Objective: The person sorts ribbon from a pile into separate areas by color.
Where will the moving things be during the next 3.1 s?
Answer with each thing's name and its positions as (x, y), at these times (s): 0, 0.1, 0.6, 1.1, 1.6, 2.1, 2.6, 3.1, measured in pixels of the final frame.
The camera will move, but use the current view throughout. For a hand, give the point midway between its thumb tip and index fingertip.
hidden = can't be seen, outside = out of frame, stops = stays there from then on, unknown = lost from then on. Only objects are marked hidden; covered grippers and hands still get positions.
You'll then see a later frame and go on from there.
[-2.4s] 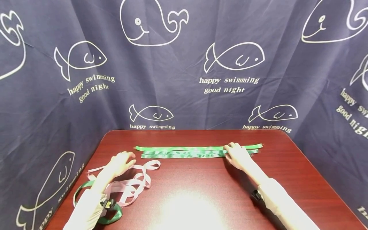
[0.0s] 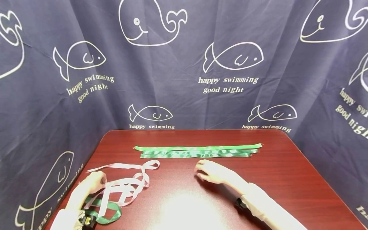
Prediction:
dark green ribbon: (109, 220) (109, 220) (109, 220) (109, 220) (102, 221) (93, 219) (105, 209) (139, 194)
left hand: (107, 185) (107, 185) (105, 179) (92, 182) (99, 187) (104, 180) (129, 167) (175, 168)
right hand: (201, 174) (200, 174) (200, 175) (195, 174) (191, 176) (191, 175) (189, 174) (183, 166)

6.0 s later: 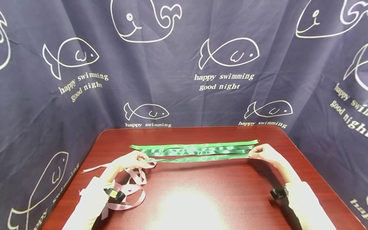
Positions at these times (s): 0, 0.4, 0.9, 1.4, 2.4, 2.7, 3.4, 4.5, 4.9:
left hand: (154, 167) (150, 162) (152, 156) (146, 162) (142, 160) (138, 158) (141, 152) (141, 159) (141, 164)
right hand: (254, 156) (256, 157) (255, 157) (254, 158) (255, 155) (257, 149) (250, 144) (226, 149) (216, 152)

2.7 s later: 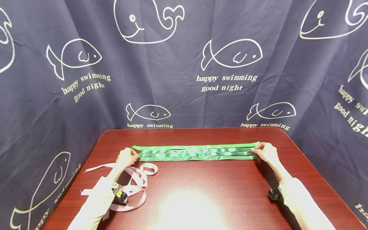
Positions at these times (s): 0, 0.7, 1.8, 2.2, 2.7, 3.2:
left hand: (139, 158) (142, 153) (143, 160) (143, 164) (145, 168) (149, 171)
right hand: (259, 151) (252, 146) (228, 150) (218, 153) (206, 157) (195, 163)

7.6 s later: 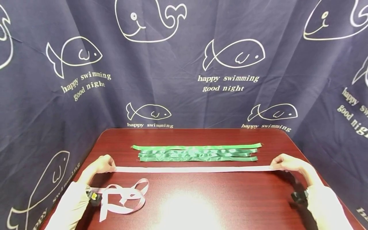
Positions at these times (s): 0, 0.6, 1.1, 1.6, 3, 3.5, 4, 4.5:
left hand: (116, 172) (109, 171) (108, 171) (108, 171) (116, 153) (122, 156) (130, 161) (134, 168)
right hand: (277, 171) (285, 167) (294, 164) unknown

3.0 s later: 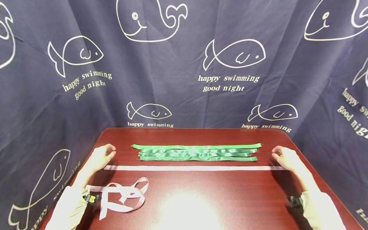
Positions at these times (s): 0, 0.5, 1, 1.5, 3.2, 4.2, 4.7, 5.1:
short pink ribbon: (121, 188) (121, 188) (121, 188) (121, 188) (167, 170) (190, 173) (192, 175) (194, 178)
left hand: (116, 152) (122, 155) (130, 160) (134, 167) (173, 172) (154, 170) (149, 177) (148, 179)
right hand: (277, 154) (267, 155) (258, 157) (246, 158) unknown

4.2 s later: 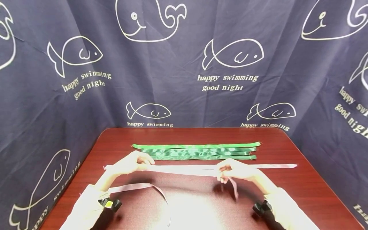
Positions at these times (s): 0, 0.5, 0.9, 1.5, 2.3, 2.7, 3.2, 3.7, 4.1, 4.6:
short pink ribbon: (190, 172) (192, 174) (194, 176) (195, 175) (197, 171) stops
left hand: (155, 169) (149, 176) (149, 178) (146, 176) (147, 173) (145, 170) (144, 171) (140, 179) (138, 186) (139, 191)
right hand: (225, 177) (236, 175) (241, 174) (245, 172) (249, 169) (251, 167) (243, 163) (227, 164) (214, 167) (202, 175)

